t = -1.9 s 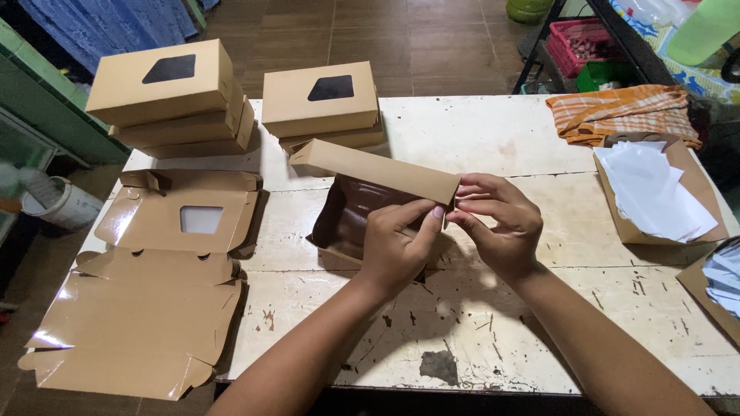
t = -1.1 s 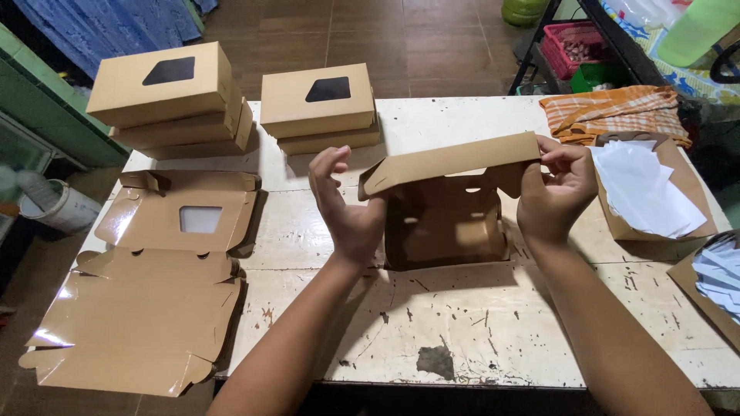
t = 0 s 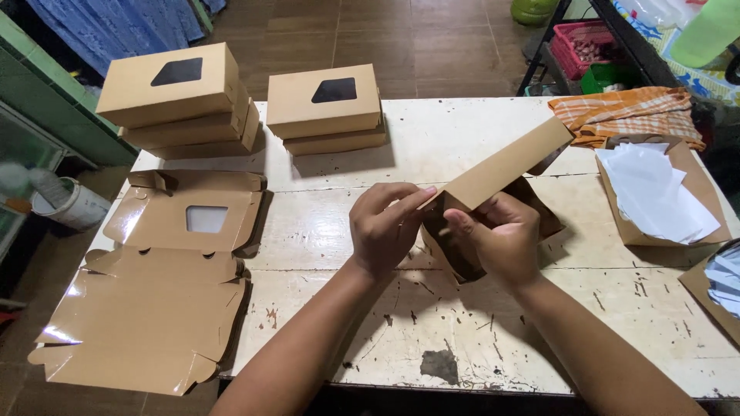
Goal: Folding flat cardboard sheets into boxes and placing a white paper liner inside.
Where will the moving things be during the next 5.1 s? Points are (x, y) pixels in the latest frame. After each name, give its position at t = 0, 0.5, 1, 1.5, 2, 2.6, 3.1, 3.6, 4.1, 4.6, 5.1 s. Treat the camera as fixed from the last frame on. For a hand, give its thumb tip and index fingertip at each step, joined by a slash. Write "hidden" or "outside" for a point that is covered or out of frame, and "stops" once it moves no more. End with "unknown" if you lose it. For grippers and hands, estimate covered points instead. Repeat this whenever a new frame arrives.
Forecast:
brown cardboard box with window lid: (495, 196) (492, 193) (494, 192) (496, 194) (498, 193) (500, 193) (505, 195) (505, 192) (469, 184) (472, 188) (457, 198)
left hand: (431, 198)/(433, 192) (436, 204)/(427, 197) (435, 205)/(435, 199) (432, 203)/(426, 199) (439, 205)/(435, 201) (441, 207)/(442, 200) (449, 212)/(448, 199) (461, 230)/(453, 187) (395, 175)/(391, 151) (415, 187)/(401, 150) (407, 200)/(405, 158)
right hand: (442, 206)/(451, 205) (457, 202)/(461, 203) (459, 202)/(464, 204) (449, 208)/(454, 209) (446, 205)/(453, 200) (449, 206)/(452, 205) (455, 204)/(463, 198) (472, 199)/(474, 199) (538, 155)/(549, 132) (499, 178)/(499, 167) (494, 216)/(486, 188)

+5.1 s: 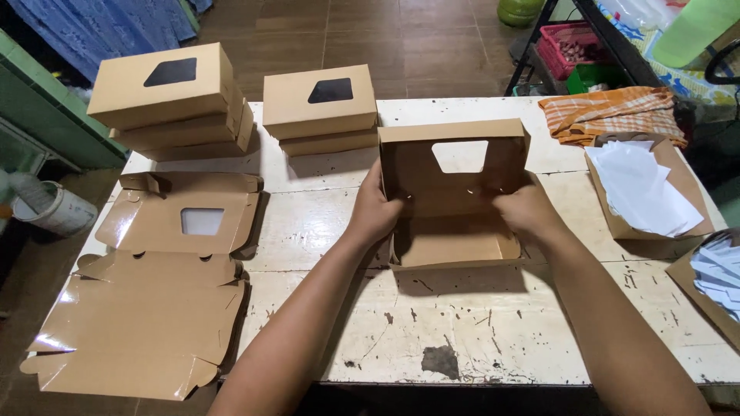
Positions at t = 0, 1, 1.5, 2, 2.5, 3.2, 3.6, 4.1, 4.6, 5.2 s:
brown cardboard box with window lid: (453, 196) (421, 208) (407, 202) (414, 205) (416, 205) (445, 203) (446, 205) (429, 205) (391, 193) (392, 193)
white paper liner sheet: hidden hidden (627, 184) (621, 183) (626, 182) (427, 215) (431, 238) (430, 249) (404, 242) (404, 241)
left hand: (404, 199)/(402, 158) (376, 193)/(374, 192) (373, 196)/(371, 192) (376, 196)/(372, 196) (379, 197)/(375, 196) (390, 193)/(392, 191) (395, 196)/(392, 197) (379, 204)/(371, 199) (352, 194)/(351, 174) (363, 186)/(364, 172)
right hand: (490, 214)/(481, 186) (664, 125)/(665, 124) (619, 183)/(657, 161) (629, 177)/(647, 168) (646, 163)/(647, 168) (433, 231)/(437, 231) (395, 278)/(402, 255) (467, 250)/(474, 241) outside/(724, 244) (737, 261)/(712, 253)

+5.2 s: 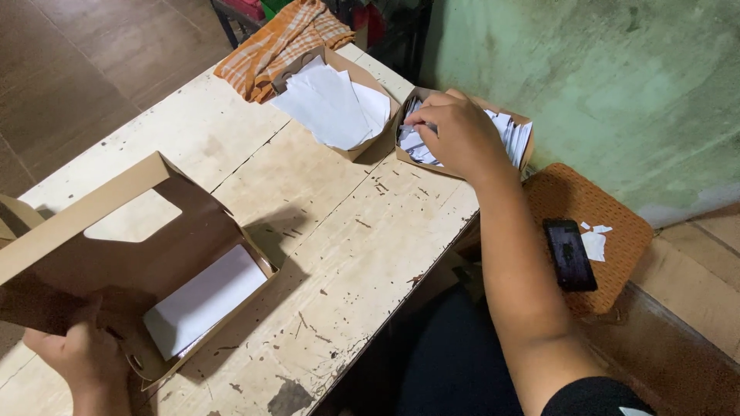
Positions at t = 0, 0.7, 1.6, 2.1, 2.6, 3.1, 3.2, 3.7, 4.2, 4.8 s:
brown cardboard box with window lid: (145, 272) (181, 256) (151, 236) (168, 238) (170, 232) (185, 234) (183, 231) (182, 210) (190, 217) (194, 212)
white paper liner sheet: (206, 300) (211, 298) (181, 274) (184, 261) hidden hidden hidden hidden hidden hidden
small folded white paper strip: (414, 125) (114, 276) (181, 271) hidden hidden hidden hidden hidden hidden hidden
left hand: (96, 299)/(80, 284) (116, 314)/(107, 303) (93, 289)/(67, 261) (101, 279)/(73, 250) (155, 292)/(61, 236) (184, 298)/(108, 230) (178, 299)/(99, 230) (149, 279)/(51, 241) (157, 287)/(90, 234) (140, 295)/(98, 242)
right hand: (422, 123)/(408, 127) (142, 265)/(117, 273) (231, 252)/(213, 177) (238, 240)/(176, 172) (238, 235)/(192, 173) (249, 257)/(176, 216) (238, 255)/(178, 220) (224, 239)/(184, 195) (212, 269)/(166, 211) (206, 256)/(169, 218)

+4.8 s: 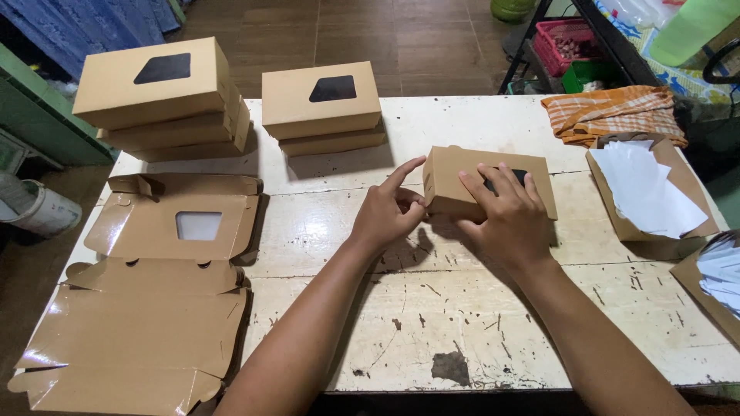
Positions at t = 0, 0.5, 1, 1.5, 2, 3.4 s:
brown cardboard box with window lid: (488, 186) (493, 186) (493, 188) (491, 186) (466, 198) (456, 209)
left hand: (417, 210)/(426, 160) (425, 212)/(429, 159) (427, 215)/(428, 157) (429, 219)/(443, 173) (432, 209)/(417, 147) (380, 170)/(393, 169)
right hand: (454, 218)/(461, 176) (448, 217)/(464, 176) (442, 223)/(458, 177) (451, 220)/(458, 176) (494, 183)/(509, 151) (474, 266)/(466, 177)

